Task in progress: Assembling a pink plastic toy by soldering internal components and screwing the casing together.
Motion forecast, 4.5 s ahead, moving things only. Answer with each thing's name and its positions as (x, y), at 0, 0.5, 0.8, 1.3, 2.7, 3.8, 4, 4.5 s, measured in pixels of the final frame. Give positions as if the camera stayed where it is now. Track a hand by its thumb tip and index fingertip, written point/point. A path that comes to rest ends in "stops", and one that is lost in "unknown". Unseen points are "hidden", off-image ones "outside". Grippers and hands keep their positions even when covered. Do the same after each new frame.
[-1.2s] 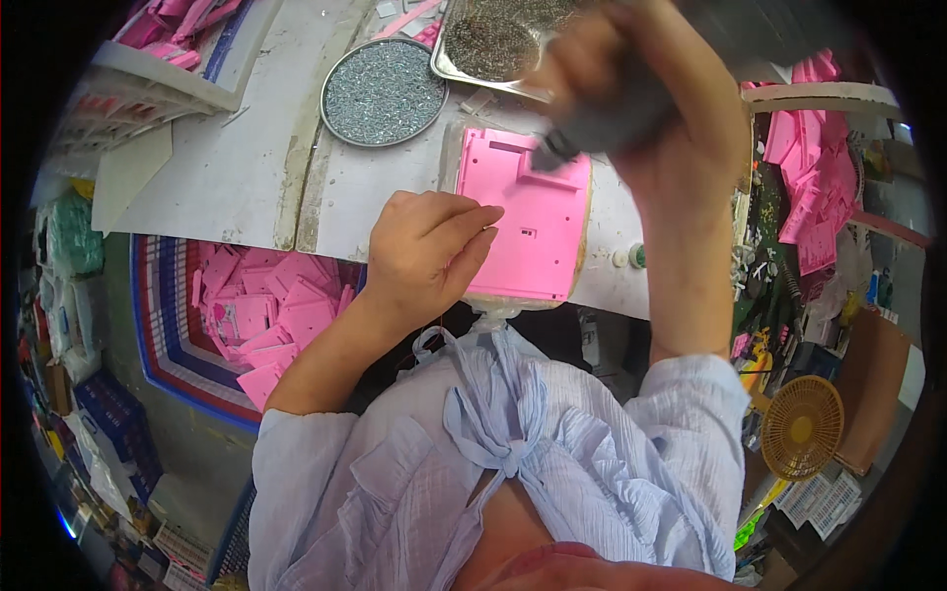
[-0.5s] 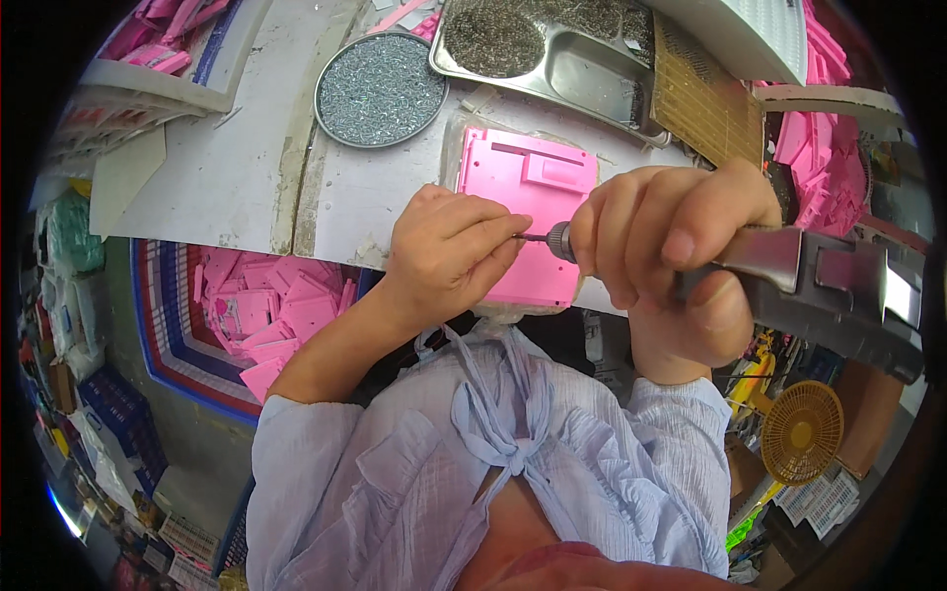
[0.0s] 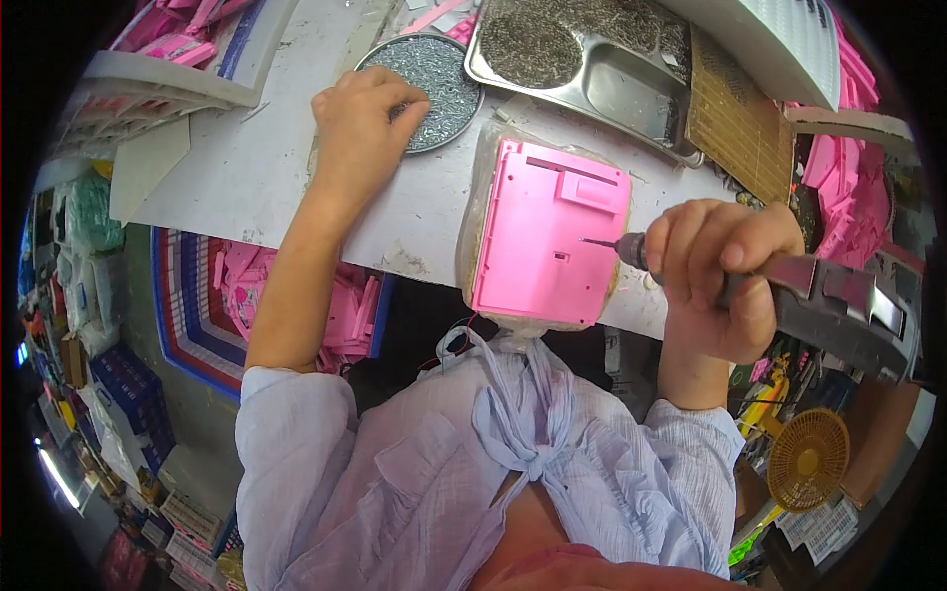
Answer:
grey electric screwdriver: (777, 291) (759, 392) (741, 409) (740, 389) (786, 265) (651, 103) (650, 85) (668, 136)
left hand: (425, 107)/(419, 103) (403, 74)/(394, 68) (491, 180)/(488, 167) (552, 270)/(548, 263) (551, 262)/(556, 248) (456, 199)/(432, 205) (459, 205)/(447, 204) (494, 211)/(487, 201)
right hand: (761, 307)/(731, 251) (701, 407)/(710, 367) (662, 406)/(674, 377) (659, 391)/(673, 369) (804, 336)/(766, 273) (524, 92)/(549, 104) (533, 97)/(558, 109) (570, 146)/(560, 126)

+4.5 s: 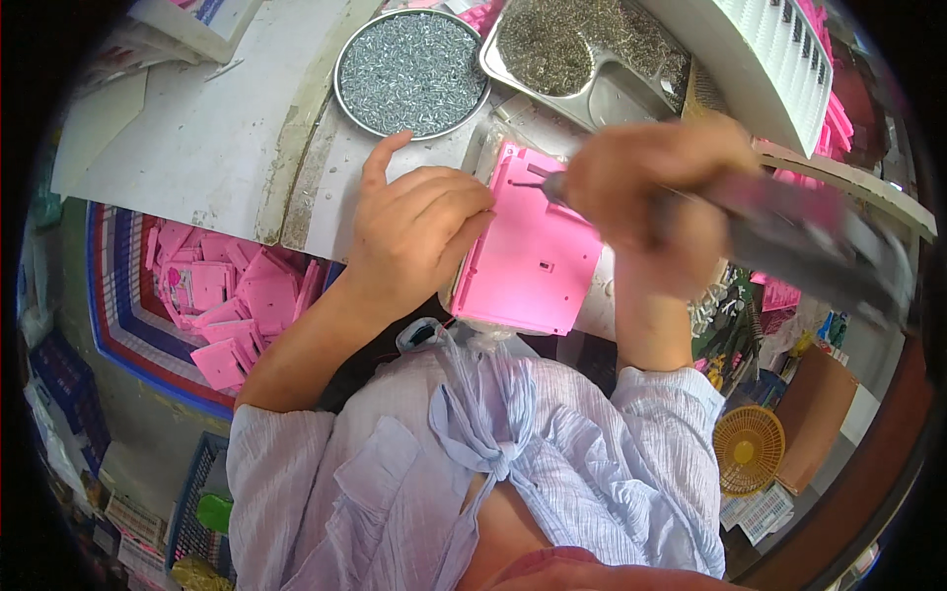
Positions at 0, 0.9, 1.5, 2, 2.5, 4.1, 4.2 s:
grey electric screwdriver: (740, 222) (671, 340) (691, 402) (669, 426) (568, 435) (732, 378) (739, 382)
left hand: (485, 213)/(483, 203) (412, 100)/(405, 87) (474, 264)/(472, 255) (466, 295)/(474, 277) (442, 303)/(504, 269) (534, 265)/(566, 239) (537, 262)/(568, 235)
right hand: (661, 206)/(631, 170) (542, 347)/(559, 300) (649, 445)/(623, 361) (602, 459)/(604, 385) (465, 403)/(489, 384) (695, 365)/(678, 336) (701, 370)/(685, 339)

